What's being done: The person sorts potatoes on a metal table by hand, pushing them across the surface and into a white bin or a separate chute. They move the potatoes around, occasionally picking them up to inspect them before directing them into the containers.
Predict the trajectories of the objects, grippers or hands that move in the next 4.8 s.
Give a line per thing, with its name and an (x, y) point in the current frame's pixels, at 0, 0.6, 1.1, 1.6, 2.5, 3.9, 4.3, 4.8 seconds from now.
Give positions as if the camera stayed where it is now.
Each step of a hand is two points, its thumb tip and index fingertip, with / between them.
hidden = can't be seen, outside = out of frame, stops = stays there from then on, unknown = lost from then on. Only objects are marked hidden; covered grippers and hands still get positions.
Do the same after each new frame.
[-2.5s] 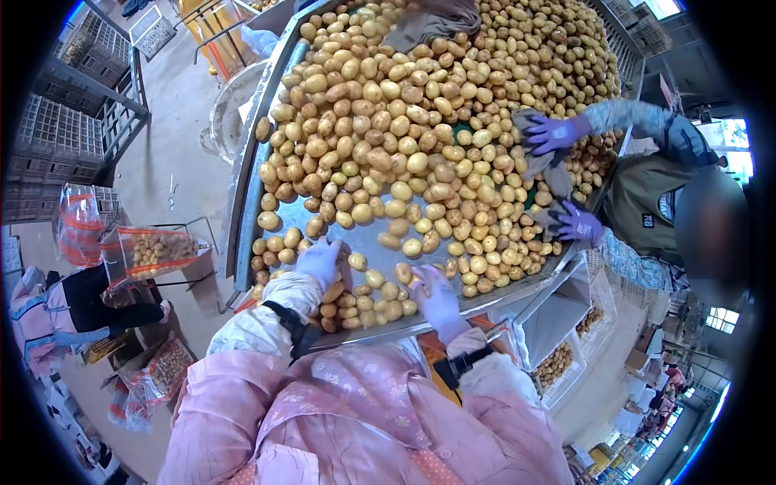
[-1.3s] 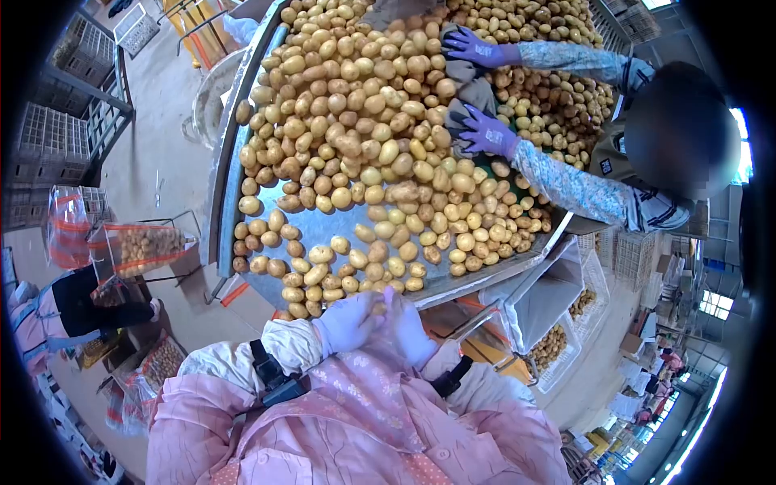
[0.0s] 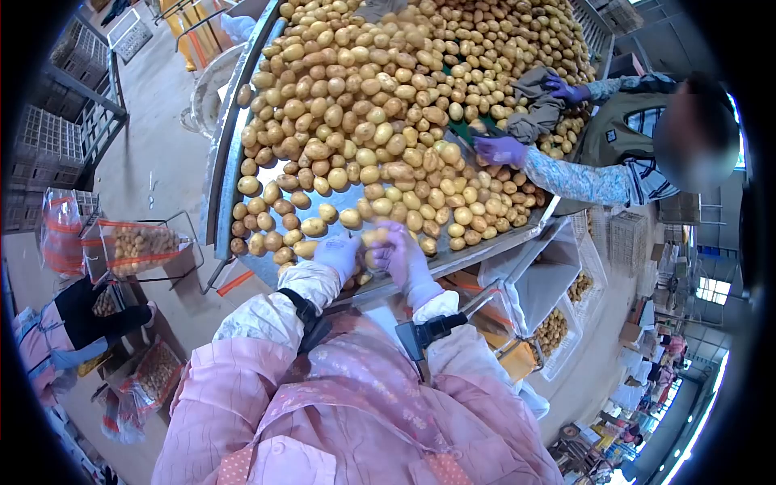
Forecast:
left hand: (358, 257)/(354, 249) (325, 282)/(334, 264) (305, 271)/(307, 242) (295, 213)/(297, 197) (297, 206)/(296, 184) (266, 196)/(262, 180) (309, 196)/(316, 172) (246, 235)/(242, 213)
right hand: (389, 229)/(380, 226) (468, 309)/(470, 304) (363, 253)/(356, 215) (374, 244)/(366, 218) (426, 221)/(443, 196) (357, 152)/(379, 126) (389, 231)/(389, 209) (319, 262)/(319, 253)

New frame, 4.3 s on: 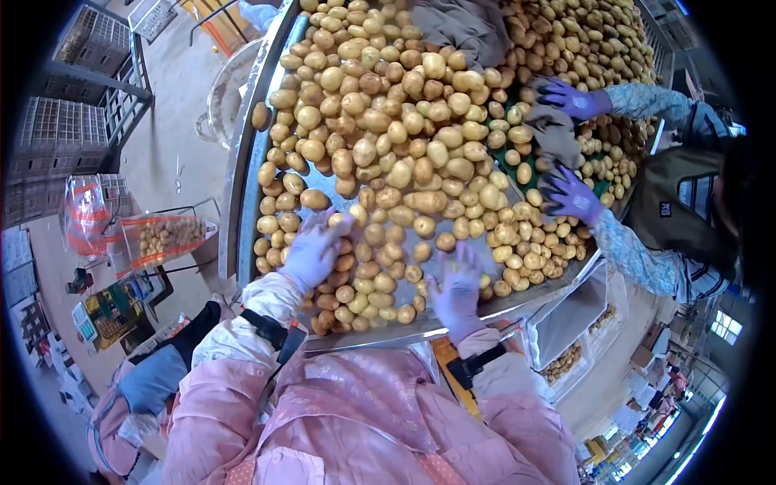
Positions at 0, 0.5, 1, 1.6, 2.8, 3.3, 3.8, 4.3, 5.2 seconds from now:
small yellow potato: hidden hidden hidden hidden hidden (366, 277) (487, 371) hidden hidden
left hand: (335, 240)/(343, 213) (268, 277)/(263, 254) (296, 284)/(300, 267) (317, 333)/(324, 318) (301, 243)/(299, 223) (310, 267)/(307, 248) (390, 327)/(406, 311) (311, 298)/(314, 281) (314, 194)/(314, 183)
right hand: (417, 282)/(421, 258) (343, 303)/(343, 292) (498, 384)/(499, 376) (380, 302)/(377, 269) (369, 233)/(365, 224) (366, 278)/(365, 273) (498, 358)/(510, 344) (423, 277)/(426, 257) (341, 228)/(339, 214)

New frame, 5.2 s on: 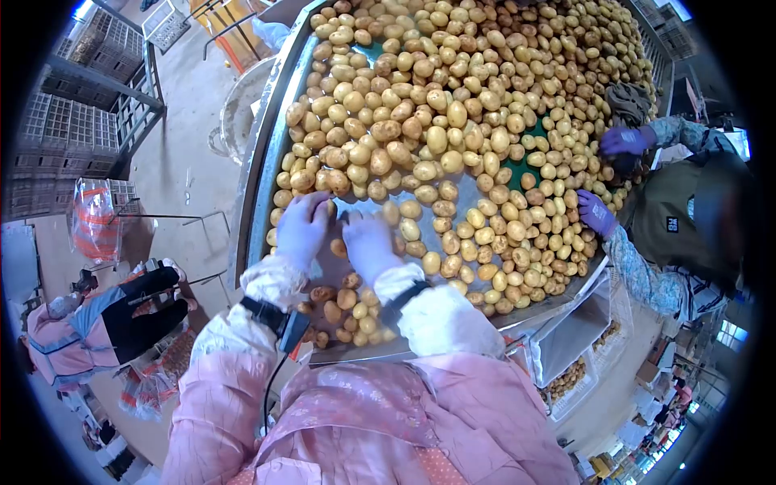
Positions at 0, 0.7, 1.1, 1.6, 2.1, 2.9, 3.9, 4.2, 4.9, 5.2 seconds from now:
oval golden potato: (327, 209) (353, 259) (353, 259) (353, 259) (353, 259) hidden hidden hidden hidden hidden
left hand: (324, 209)/(324, 199) (317, 241)/(315, 223) (316, 276)/(316, 263) (403, 370)/(412, 335) (431, 356)/(444, 338) (347, 199)/(344, 167) (371, 244)/(381, 232) (401, 335)/(421, 313) (383, 304)/(387, 291) (323, 238)/(320, 224)
right hand: (348, 244)/(347, 230) (409, 287)/(401, 275) (402, 291)/(406, 282) (406, 344)/(395, 322) (531, 361)/(540, 354) (384, 241)/(382, 206) (446, 261)/(452, 235) (450, 320)/(451, 308) (432, 294)/(434, 265) (422, 157)/(444, 126)

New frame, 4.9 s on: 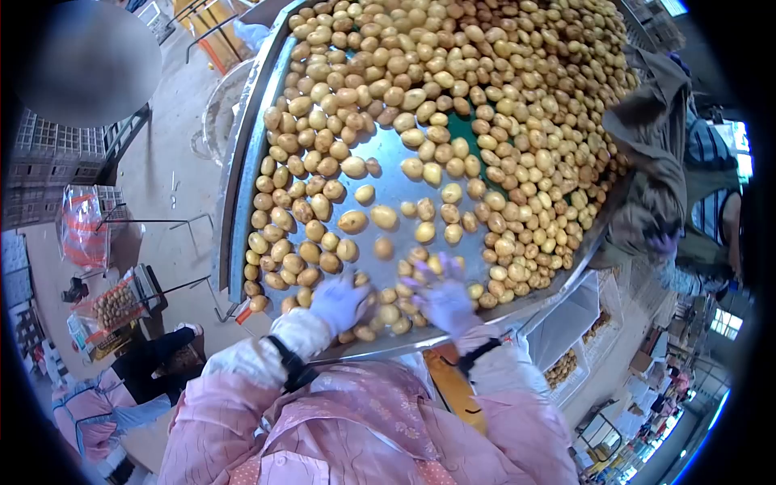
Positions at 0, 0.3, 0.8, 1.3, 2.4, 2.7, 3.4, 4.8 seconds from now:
left hand: (364, 303)/(368, 289) (302, 238)/(299, 224) (335, 270)/(332, 244) (290, 261)/(275, 233) (340, 173)/(345, 148) (298, 234)/(305, 206) (401, 364)/(417, 339) (276, 191)/(276, 170)
right hand: (414, 291)/(415, 262) (399, 154)/(420, 122) (407, 301)/(411, 283) (560, 326)/(570, 314) (395, 227)/(395, 198) (363, 305)/(358, 296) (443, 346)/(443, 336) (385, 150)/(401, 123)

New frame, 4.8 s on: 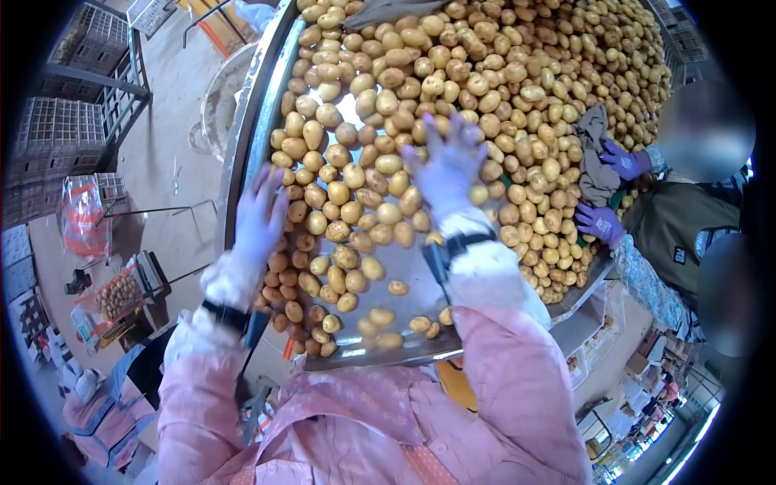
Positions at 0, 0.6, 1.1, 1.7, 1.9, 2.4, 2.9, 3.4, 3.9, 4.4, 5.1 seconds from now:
left hand: (284, 201)/(283, 177) (321, 347)/(332, 330) (372, 138)/(369, 108) (308, 298)/(314, 268) (315, 295)/(317, 268) (362, 354)/(380, 343) (385, 273)/(399, 256) (358, 336)/(377, 321) (287, 337)/(291, 324) (363, 278)/(369, 249) (319, 221)/(321, 202)
right hand: (407, 158)/(426, 127) (479, 286)/(491, 260) (391, 225)/(394, 191) (410, 302)/(404, 286) (494, 341)/(500, 332) (389, 306)/(386, 296) (382, 296)/(384, 284) (511, 377)/(530, 370) (432, 269)/(444, 238) (444, 307)/(453, 275) (401, 175)/(406, 145)

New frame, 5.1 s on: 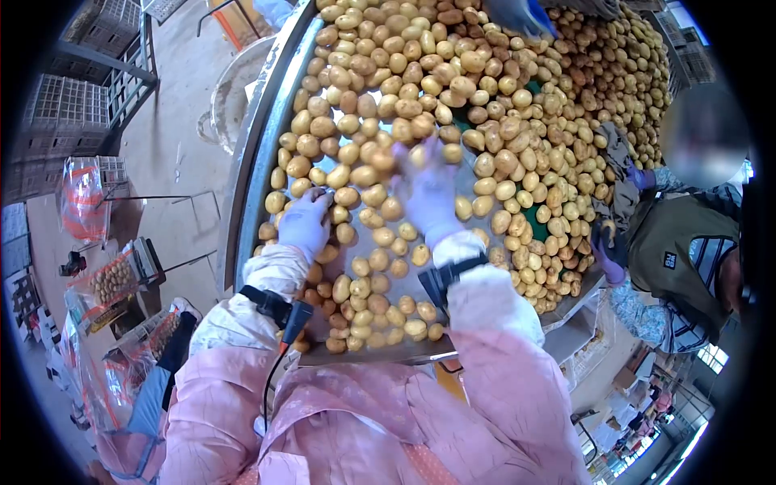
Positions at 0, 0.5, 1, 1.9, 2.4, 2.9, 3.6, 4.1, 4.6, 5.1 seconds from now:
left hand: (325, 217)/(328, 199) (324, 263)/(325, 242) (341, 342)/(359, 330) (284, 277)/(283, 250) (363, 284)/(372, 256) (334, 299)/(342, 280) (405, 361)/(418, 341) (368, 338)/(387, 321) (285, 293)/(294, 274) (381, 332)/(395, 310)
right hand: (408, 178)/(415, 148) (406, 278)/(405, 259) (512, 394)/(523, 386) (438, 175)/(447, 145) (465, 277)/(474, 253) (490, 266)/(514, 253) (423, 334)/(419, 312) (449, 341)/(450, 325) (481, 357)/(487, 346) (418, 302)/(446, 279)

